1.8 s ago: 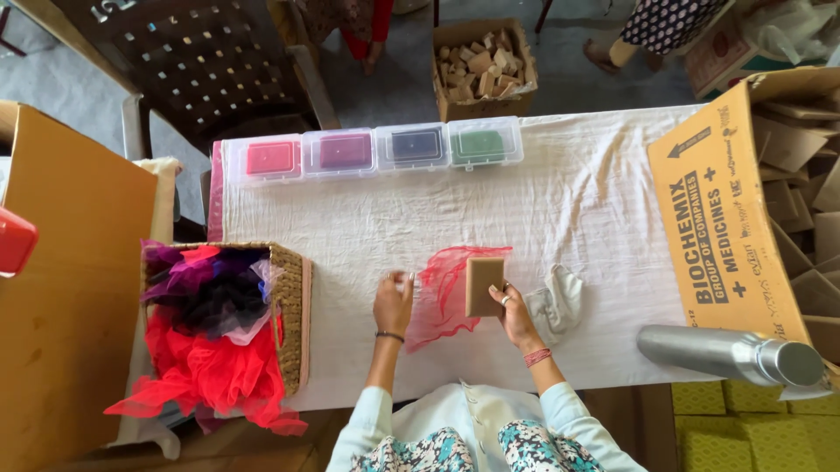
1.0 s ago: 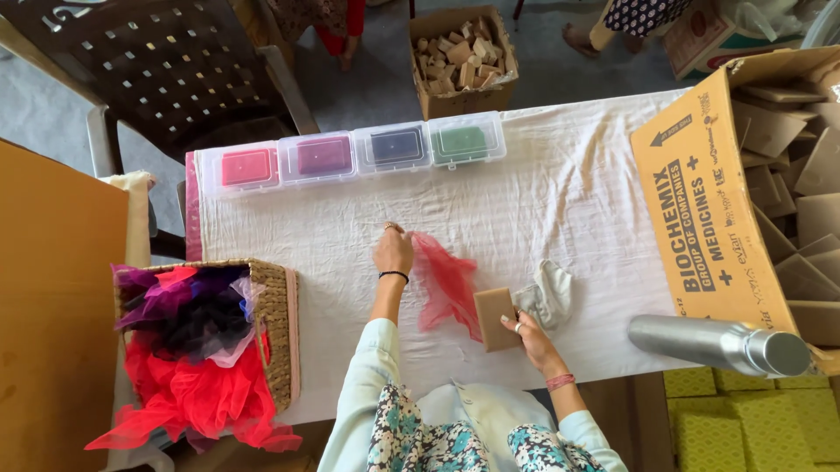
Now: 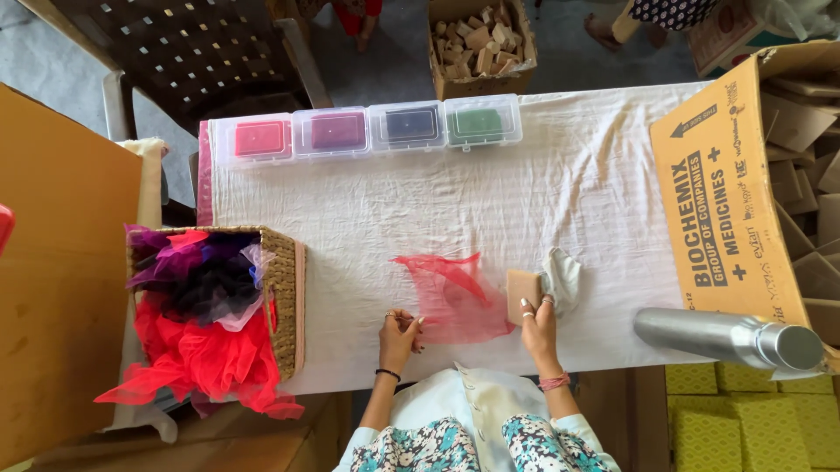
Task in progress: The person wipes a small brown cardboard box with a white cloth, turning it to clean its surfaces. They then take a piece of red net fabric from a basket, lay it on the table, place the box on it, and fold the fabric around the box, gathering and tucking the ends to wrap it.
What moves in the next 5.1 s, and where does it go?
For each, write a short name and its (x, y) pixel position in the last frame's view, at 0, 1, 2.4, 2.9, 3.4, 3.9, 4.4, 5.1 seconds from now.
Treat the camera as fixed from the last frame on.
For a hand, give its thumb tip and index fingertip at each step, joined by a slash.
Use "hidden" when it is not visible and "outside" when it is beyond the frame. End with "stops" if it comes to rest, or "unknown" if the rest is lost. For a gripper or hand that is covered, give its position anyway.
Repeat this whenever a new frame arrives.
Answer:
small brown cardboard box: (524, 296) (483, 248) (466, 290) (463, 285) (460, 283) (464, 297) stops
piece of red net fabric: (454, 299) (464, 276) (466, 265) (468, 262) (468, 260) (460, 275) (461, 280) (458, 286)
left hand: (421, 319)/(409, 318) (475, 338)/(470, 301) (448, 330)/(448, 307) (440, 315)/(442, 308) (447, 281)/(447, 278) (446, 305)/(445, 300) (417, 240)/(399, 241) (413, 222)/(409, 226)
right hand: (525, 299)/(535, 296) (485, 247)/(492, 230) (466, 287)/(462, 268) (470, 291)/(462, 277) (472, 303)/(475, 297) (471, 316)/(477, 315) (479, 272)/(493, 245) (480, 232)/(475, 225)

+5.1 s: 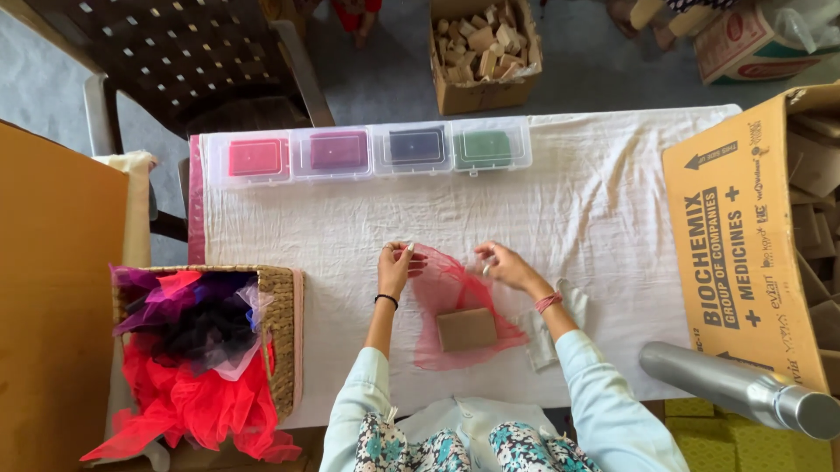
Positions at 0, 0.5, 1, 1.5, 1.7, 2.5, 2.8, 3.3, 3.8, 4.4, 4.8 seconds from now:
left hand: (410, 245)/(406, 248) (407, 247)/(405, 244) (399, 251)/(407, 246) (400, 251)/(408, 244) (404, 253)/(409, 243) (426, 281)/(409, 257) (427, 313)/(413, 296) (439, 349)/(430, 320) (436, 351)/(427, 323) (450, 351)/(447, 306) (450, 351)/(441, 309)
right hand: (480, 257)/(476, 248) (492, 234)/(491, 236) (505, 238)/(504, 239) (486, 237)/(485, 224) (471, 253)/(486, 223) (485, 258)/(506, 226) (469, 344)/(465, 312) (474, 345)/(467, 302) (471, 347)/(473, 302) (478, 349)/(475, 304) (485, 347)/(480, 304)

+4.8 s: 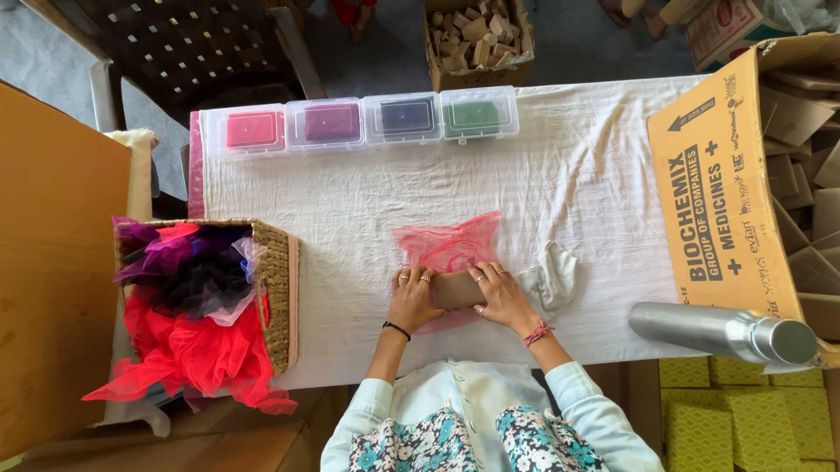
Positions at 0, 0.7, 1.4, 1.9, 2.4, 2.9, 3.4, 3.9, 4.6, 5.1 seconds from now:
left hand: (442, 313)/(433, 271) (423, 342)/(413, 311) (410, 335)/(413, 326) (422, 333)/(424, 326) (421, 288)/(425, 288) (420, 274)/(414, 284) (422, 276)/(416, 284) (418, 287)/(407, 292) (437, 247)/(425, 230) (443, 226)/(434, 217)
right hand: (476, 308)/(470, 265) (496, 314)/(502, 281) (505, 326)/(504, 317) (490, 326)/(486, 322) (490, 283)/(488, 284) (485, 271)/(486, 268) (464, 299)/(447, 279) (459, 306)/(448, 285) (462, 314)/(450, 293) (457, 311)/(449, 294)

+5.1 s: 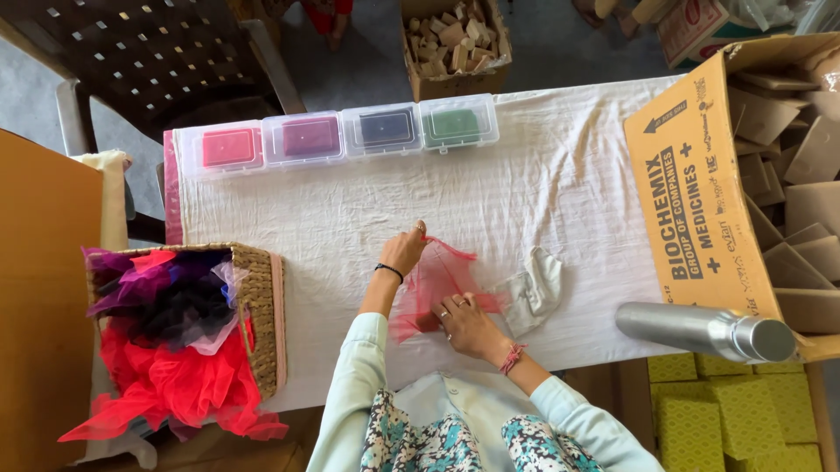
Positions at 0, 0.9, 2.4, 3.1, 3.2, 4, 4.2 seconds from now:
piece of red net fabric: (441, 288) (436, 283) (428, 293) (421, 296) (425, 293) (435, 303) (433, 300)
left hand: (428, 237)/(419, 229) (428, 239)/(420, 232) (417, 318)/(417, 313) (432, 333)/(435, 308) (432, 333)/(435, 308) (428, 327)/(429, 311) (430, 327)/(440, 302)
right hand: (445, 325)/(436, 308) (434, 306)/(427, 290) (436, 333)/(423, 293) (431, 273)/(430, 267) (431, 259)/(429, 254) (446, 328)/(436, 322) (445, 333)/(435, 328)

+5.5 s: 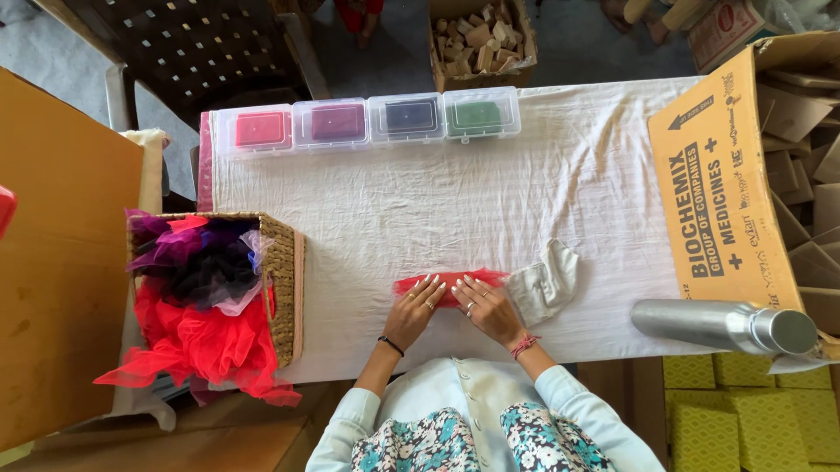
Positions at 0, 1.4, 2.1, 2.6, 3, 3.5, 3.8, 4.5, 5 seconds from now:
small brown cardboard box: (450, 291) (455, 288) (454, 290) (451, 288) (452, 286) (450, 263) stops
piece of red net fabric: (450, 287) (455, 287) (454, 289) (448, 288) (448, 285) (445, 262) stops
left hand: (433, 303)/(442, 283) (450, 271)/(445, 270) (438, 272)/(430, 273) (411, 274)/(411, 272) (422, 285)/(415, 285) (410, 247)/(408, 248) (412, 252)/(405, 240) (420, 253)/(423, 263) (418, 255)/(426, 248)
right hand: (460, 305)/(456, 288) (479, 266)/(466, 259) (471, 279)/(469, 273) (459, 311)/(468, 283) (466, 308)/(469, 280) (462, 288)/(465, 263) (463, 289)/(466, 265) (453, 293)/(465, 271) (452, 290)/(465, 270)

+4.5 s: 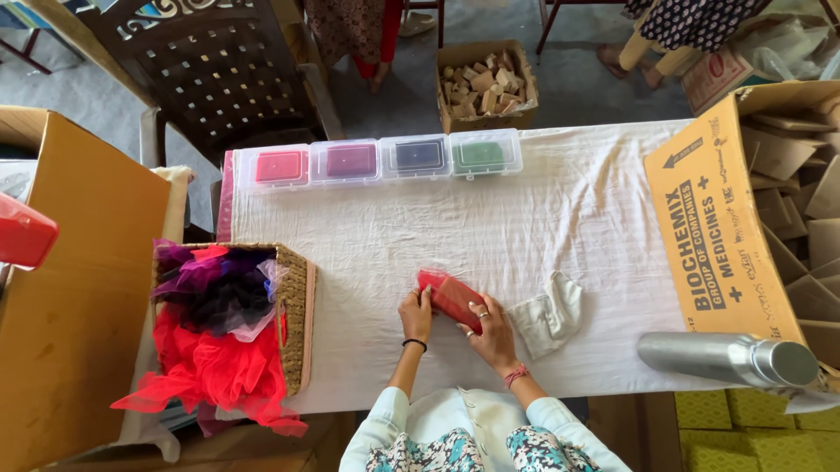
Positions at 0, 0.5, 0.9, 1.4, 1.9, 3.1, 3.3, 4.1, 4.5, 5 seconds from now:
left hand: (427, 286)/(430, 296) (426, 288)/(433, 281) (425, 278)/(432, 273) (385, 271)/(395, 279) (424, 280)/(425, 271) (424, 304)/(413, 299) (444, 294)/(445, 291) (468, 272)/(442, 282) (450, 275)/(445, 282) (444, 282)/(448, 276)

